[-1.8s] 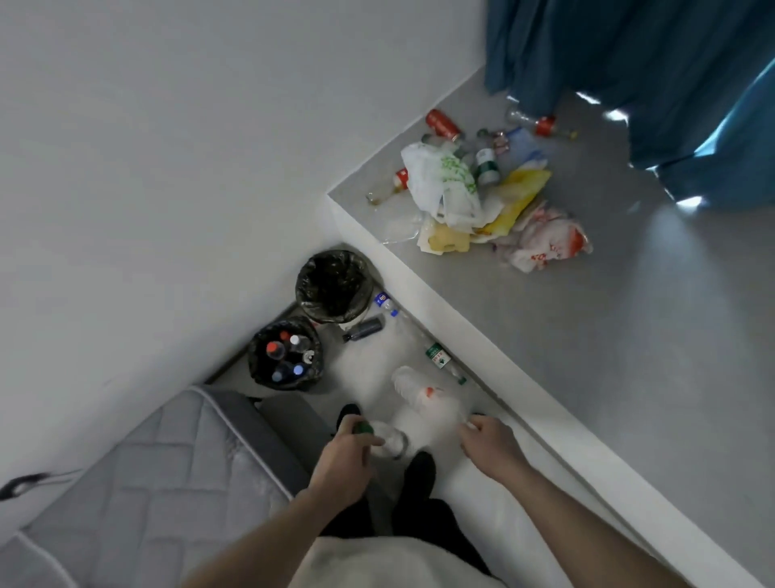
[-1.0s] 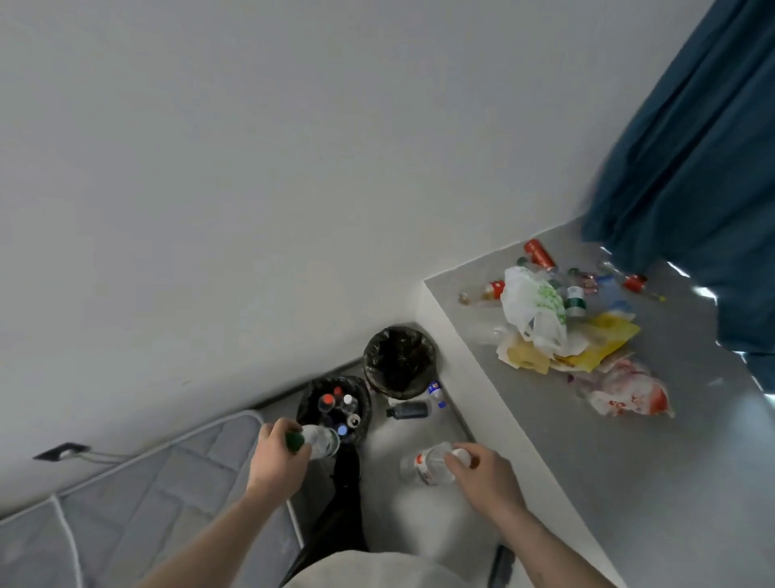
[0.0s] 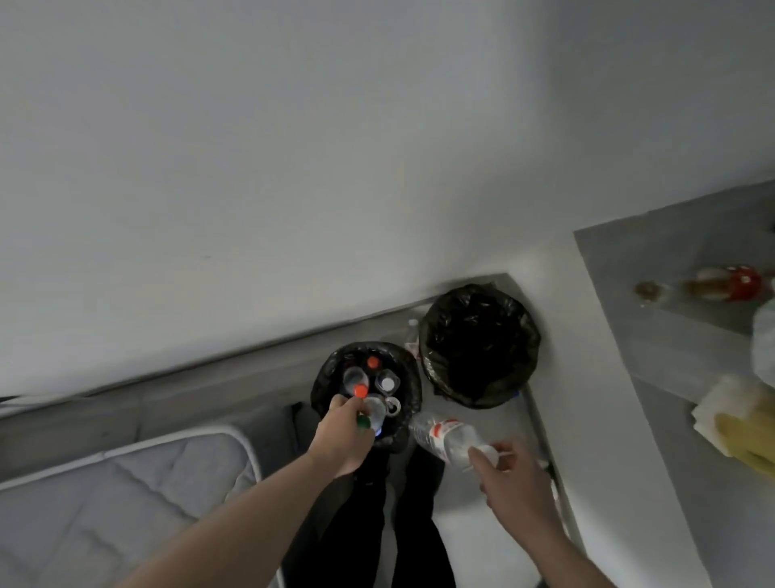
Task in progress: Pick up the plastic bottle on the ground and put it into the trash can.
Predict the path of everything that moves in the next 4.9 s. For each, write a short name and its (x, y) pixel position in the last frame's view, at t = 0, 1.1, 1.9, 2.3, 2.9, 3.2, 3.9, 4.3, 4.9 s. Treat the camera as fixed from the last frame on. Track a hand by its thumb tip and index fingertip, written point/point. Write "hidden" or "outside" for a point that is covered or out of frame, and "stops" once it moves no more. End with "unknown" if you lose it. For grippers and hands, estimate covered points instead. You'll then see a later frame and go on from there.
clear bottle with green cap: (372, 413) (364, 390) stops
clear bottle with white cap and red-white label: (451, 440) (408, 422) (369, 407) (389, 398) (400, 389) (405, 391) (413, 384) stops
left hand: (365, 427)/(365, 412) (358, 397)/(359, 379) (278, 423)/(281, 420) (275, 420)/(279, 423) (277, 420)/(280, 422) (278, 421)/(282, 416) (363, 505)/(385, 448) outside outside
right hand: (470, 453)/(486, 458) (414, 424)/(428, 421) (350, 405)/(364, 398) (375, 395)/(394, 384) (381, 404)/(401, 369) (386, 423)/(404, 388) (499, 568)/(537, 506) outside outside

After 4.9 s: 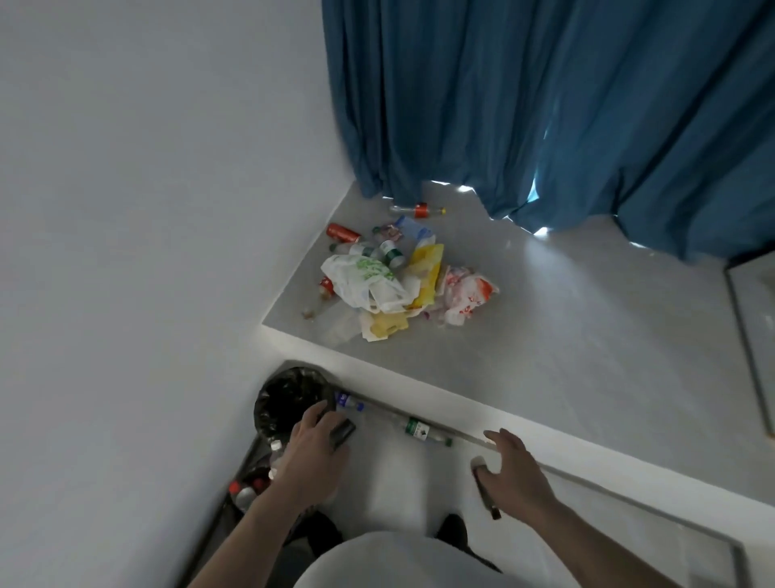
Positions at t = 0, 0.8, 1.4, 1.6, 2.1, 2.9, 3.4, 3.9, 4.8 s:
clear bottle with green cap: (423, 432) (423, 432) (423, 432) (423, 432) (423, 432) (418, 433) (484, 506) (545, 559) outside
dark bottle with black cap: (484, 487) (484, 487) (484, 487) (484, 487) (484, 487) (484, 484) (582, 504) (615, 515) (428, 522)
left hand: (345, 449)/(344, 421) (432, 396)/(436, 378) (446, 406)/(447, 400) (454, 437)/(446, 434) (471, 481)/(471, 470) (444, 462)/(442, 442) (505, 538)/(508, 511) outside/(535, 549) outside
right hand: (482, 467)/(485, 433) (547, 440)/(555, 416) (573, 486)/(582, 467) (583, 496)/(583, 472) (539, 504)/(536, 482) (483, 510)/(478, 502) (586, 538)/(575, 530) (640, 561)/(602, 508) (427, 520)/(413, 488)

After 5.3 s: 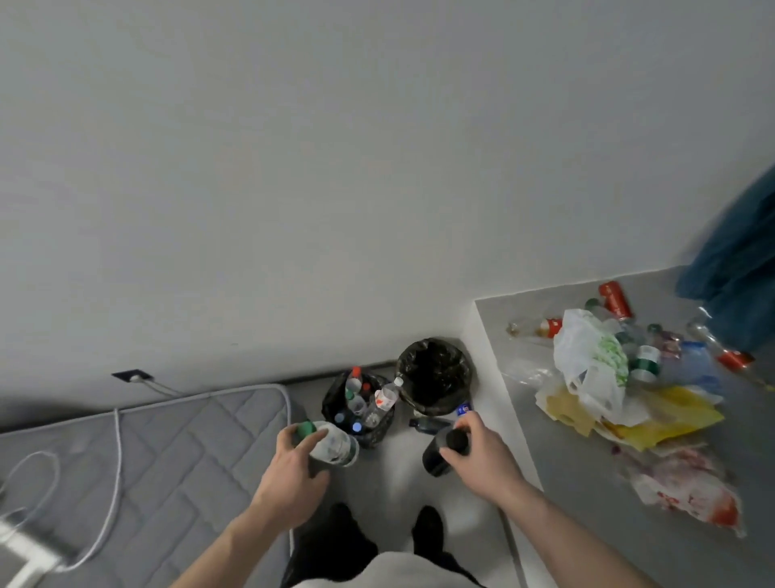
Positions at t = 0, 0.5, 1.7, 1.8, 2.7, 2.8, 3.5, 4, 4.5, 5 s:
clear bottle with green cap: (328, 444) (313, 405) (337, 386) (336, 385) (333, 380) (336, 384) (335, 396) stops
dark bottle with black cap: (444, 450) (406, 394) (371, 386) (370, 385) (375, 378) (375, 377) (365, 390) stops
left hand: (322, 473)/(323, 432) (306, 414)/(311, 394) (324, 389)/(326, 385) (329, 388)/(330, 384) (331, 381)/(328, 380) (333, 387)/(331, 384) (332, 414)/(339, 392) (327, 412)/(334, 384) (356, 413)/(364, 410) (392, 450)/(395, 446)
right hand: (441, 453)/(457, 436) (399, 394)/(409, 380) (368, 383)/(376, 376) (368, 382)/(375, 375) (368, 377)/(374, 369) (367, 375)/(373, 368) (367, 398)/(368, 384) (371, 406)/(374, 395) (387, 423)/(394, 413) (416, 463)/(426, 451)

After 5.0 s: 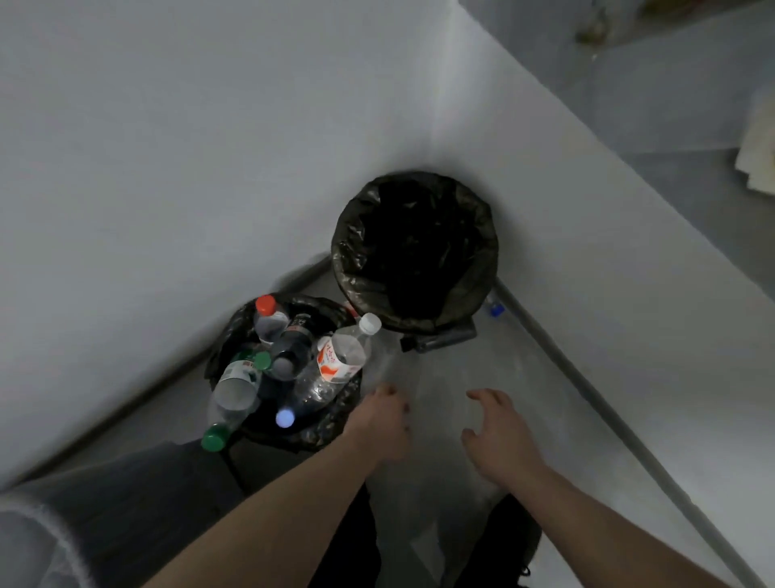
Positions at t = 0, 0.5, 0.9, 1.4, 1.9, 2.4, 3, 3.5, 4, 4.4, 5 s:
clear bottle with white cap and red-white label: (373, 306) (373, 306) (373, 306) (354, 330) (378, 377) (387, 391) (264, 389) (272, 362) (263, 359) (246, 355) (268, 343)
dark bottle with black cap: (441, 338) (441, 338) (441, 338) (447, 338) (497, 429) (495, 464) (446, 576) (378, 477) (348, 421) stops
left hand: (405, 431)/(403, 414) (387, 424)/(379, 396) (386, 420)/(372, 382) (399, 358)/(382, 338) (403, 438)/(405, 440) (366, 549)/(367, 546) (244, 582)/(224, 505) (266, 466)/(230, 440) (261, 437)/(235, 423) (259, 430)/(219, 408) (263, 399)/(234, 373)
right hand: (464, 434)/(470, 396) (483, 405)/(488, 372) (465, 411)/(467, 369) (442, 371)/(440, 330) (481, 422)/(482, 409) (465, 494)/(491, 441) outside/(445, 545) (336, 516)/(376, 454) (309, 457)/(341, 397) (313, 466)/(341, 403) (315, 467)/(343, 405)

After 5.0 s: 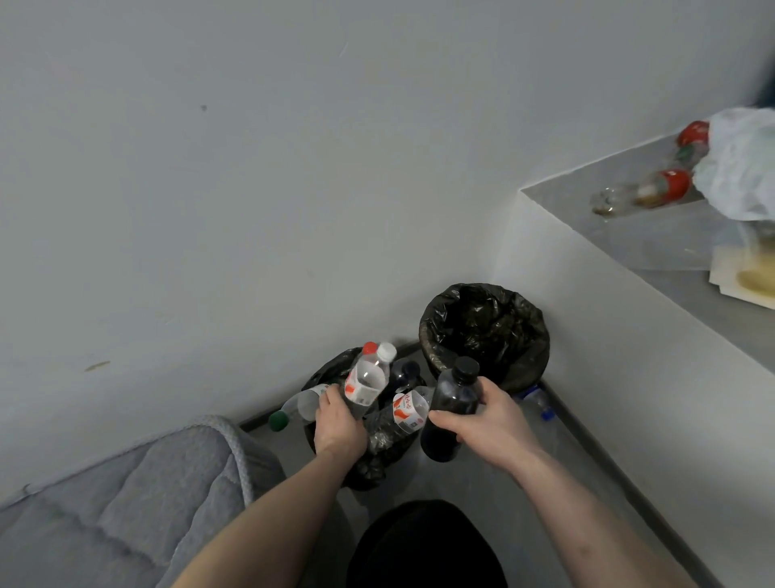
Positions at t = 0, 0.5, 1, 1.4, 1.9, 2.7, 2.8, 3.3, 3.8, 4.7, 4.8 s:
clear bottle with white cap and red-white label: (366, 382) (381, 400) stops
dark bottle with black cap: (451, 409) (450, 408) (416, 390) (354, 348) (341, 360) (330, 365) (330, 364) (341, 370) stops
left hand: (357, 421)/(340, 395) (364, 424)/(347, 390) (238, 422)/(226, 434) (237, 423)/(229, 436) (248, 430)/(232, 439) (243, 429)/(228, 442) (242, 428)/(226, 443) (243, 423)/(244, 406) (475, 466)/(482, 470) (554, 453)/(550, 425) (556, 448)/(552, 418)
right hand: (432, 417)/(447, 392) (430, 414)/(447, 393) (396, 389)/(422, 374) (341, 352)/(361, 325) (327, 368)/(349, 347) (316, 387)/(331, 355) (322, 396)/(337, 359) (466, 480)/(484, 436) outside/(680, 557) (642, 511)/(648, 472) (644, 515)/(646, 475)

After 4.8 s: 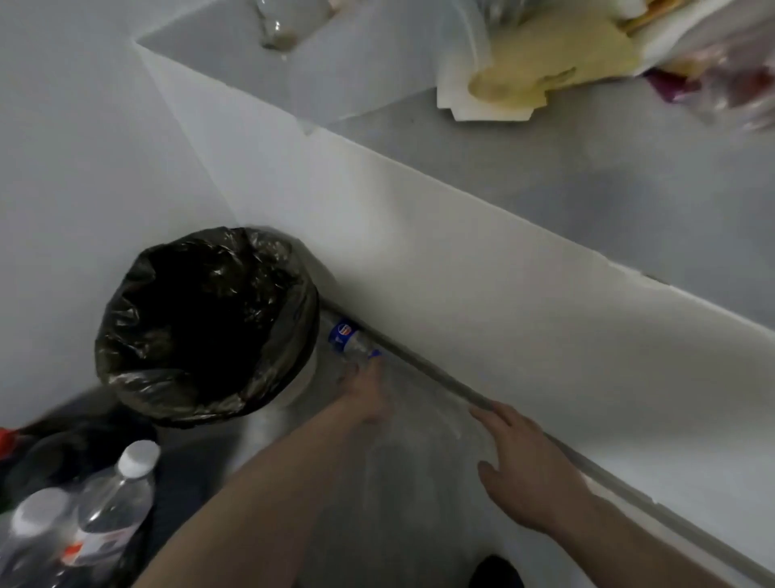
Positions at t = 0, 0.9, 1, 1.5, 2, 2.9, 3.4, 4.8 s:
clear bottle with blue cap and blue label: (351, 341) (344, 519) outside hidden outside outside outside outside
left hand: (385, 400)/(376, 361) (354, 505)/(357, 451) outside/(252, 570) unknown
right hand: (477, 460)/(470, 400) (465, 584)/(468, 487) outside/(420, 553) outside outside outside/(116, 554) outside/(114, 585) outside/(127, 587)

